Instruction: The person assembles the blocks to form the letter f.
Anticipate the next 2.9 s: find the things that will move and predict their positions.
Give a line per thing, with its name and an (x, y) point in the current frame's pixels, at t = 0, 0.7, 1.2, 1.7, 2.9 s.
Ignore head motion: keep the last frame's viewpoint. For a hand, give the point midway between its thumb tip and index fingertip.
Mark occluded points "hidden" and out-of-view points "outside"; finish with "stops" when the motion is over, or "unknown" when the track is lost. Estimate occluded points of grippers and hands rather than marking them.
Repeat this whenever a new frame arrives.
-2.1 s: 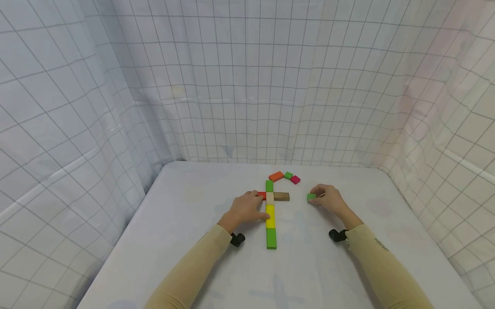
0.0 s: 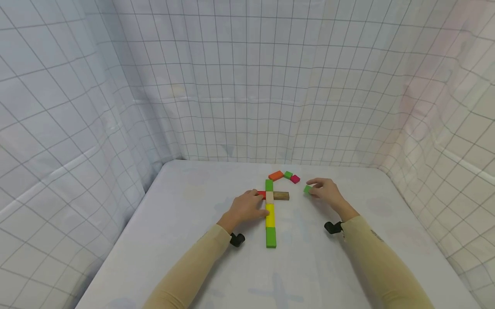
small green block: (308, 190) (303, 185) stops

